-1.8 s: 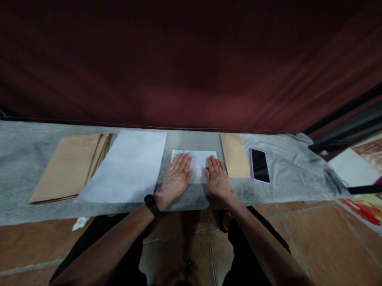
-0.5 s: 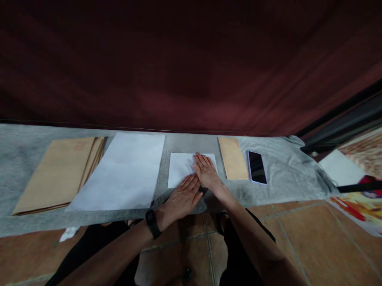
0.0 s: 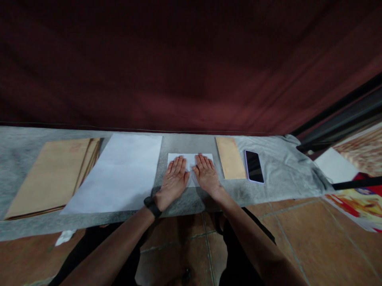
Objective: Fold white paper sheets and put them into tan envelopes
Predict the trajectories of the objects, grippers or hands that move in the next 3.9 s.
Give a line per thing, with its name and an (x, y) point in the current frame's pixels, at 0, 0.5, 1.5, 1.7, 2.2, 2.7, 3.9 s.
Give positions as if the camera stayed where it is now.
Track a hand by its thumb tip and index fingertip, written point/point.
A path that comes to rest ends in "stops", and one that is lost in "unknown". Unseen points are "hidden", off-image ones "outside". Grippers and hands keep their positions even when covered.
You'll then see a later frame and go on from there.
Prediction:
left hand: (187, 174)/(185, 161) (182, 168)/(177, 154) (187, 173)/(187, 161) (184, 172)/(181, 159) (181, 171)/(176, 159) (192, 174)/(194, 161) (182, 169)/(178, 156)
right hand: (194, 168)/(197, 157) (199, 171)/(205, 159) (198, 176)/(200, 164) (200, 176)/(203, 163) (203, 177)/(207, 164) (194, 172)/(194, 161) (199, 172)/(204, 159)

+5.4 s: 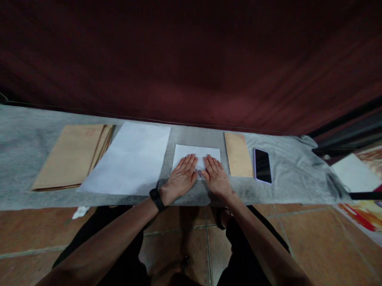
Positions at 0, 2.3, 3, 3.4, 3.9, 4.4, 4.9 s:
folded white paper sheet: (198, 162) (196, 163) (194, 161) (191, 144) (196, 162) stops
right hand: (203, 172)/(205, 159) (202, 164)/(207, 152) (206, 163)/(210, 151) (217, 156)/(221, 144) (205, 168)/(202, 158) (195, 167)/(190, 160) (200, 153)/(201, 145)

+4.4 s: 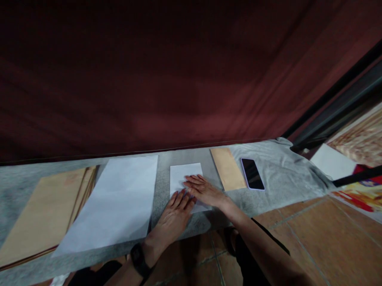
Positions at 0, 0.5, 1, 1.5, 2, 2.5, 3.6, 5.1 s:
left hand: (190, 212)/(196, 200) (187, 213)/(199, 202) (190, 214)/(194, 197) (183, 189)/(181, 175) (182, 190)/(181, 177) (183, 220)/(191, 203) (178, 211)/(181, 210) (172, 192)/(171, 198)
right hand: (189, 191)/(183, 185) (191, 176)/(191, 166) (194, 192)/(191, 179) (189, 214)/(186, 192) (196, 223)/(190, 202) (199, 220)/(192, 202) unknown

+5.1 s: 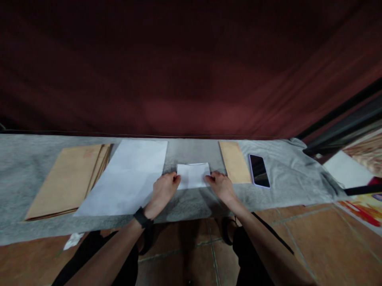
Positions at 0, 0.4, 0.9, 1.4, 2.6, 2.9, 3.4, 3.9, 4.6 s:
left hand: (178, 177)/(176, 182) (178, 176)/(176, 180) (179, 174)/(176, 179) (183, 174)/(181, 171) (190, 179)/(187, 166) (188, 177)/(186, 165) (196, 185)/(195, 170) (189, 179)/(184, 166) (182, 172)/(177, 160)
right hand: (207, 177)/(210, 182) (208, 175)/(209, 169) (193, 181)/(193, 169) (193, 182)/(193, 169) (195, 185)/(193, 171) (198, 182)/(197, 169) (201, 179)/(201, 167) (203, 175)/(205, 163) (191, 190)/(193, 173)

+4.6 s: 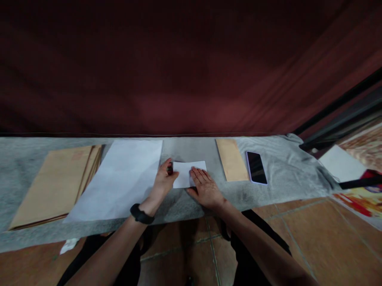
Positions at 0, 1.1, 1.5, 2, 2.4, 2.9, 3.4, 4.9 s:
left hand: (178, 172)/(173, 159) (178, 176)/(177, 156) (184, 178)/(188, 166) (192, 184)/(188, 169) (193, 191)/(187, 172) (188, 186)/(188, 171) (190, 184)/(189, 170) (197, 191)/(196, 172)
right hand: (188, 190)/(190, 172) (207, 176)/(205, 166) (195, 181)/(192, 168) (198, 180)/(199, 167) (203, 179)/(204, 166) (199, 183)/(198, 168) (196, 184)/(198, 169) (198, 173)/(195, 164)

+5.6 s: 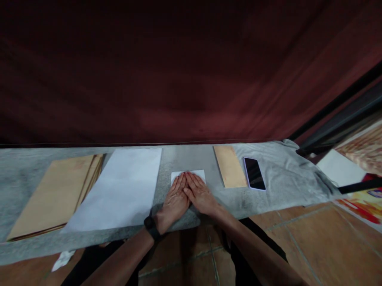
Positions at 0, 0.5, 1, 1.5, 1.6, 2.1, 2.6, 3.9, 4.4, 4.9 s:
left hand: (188, 193)/(190, 178) (186, 190)/(185, 176) (185, 189)/(184, 175) (189, 191)/(192, 177) (189, 192)/(193, 177) (190, 191)/(191, 177) (200, 195)/(192, 177) (177, 175)/(170, 161) (176, 188)/(180, 177) (194, 197)/(197, 180)
right hand: (185, 189)/(185, 175) (194, 188)/(197, 174) (199, 186)/(202, 173) (195, 185)/(195, 174) (191, 188)/(190, 176) (197, 187)/(199, 173) (206, 179)/(204, 177) (206, 178)/(204, 175) (208, 181)/(205, 172) (189, 190)/(188, 177)

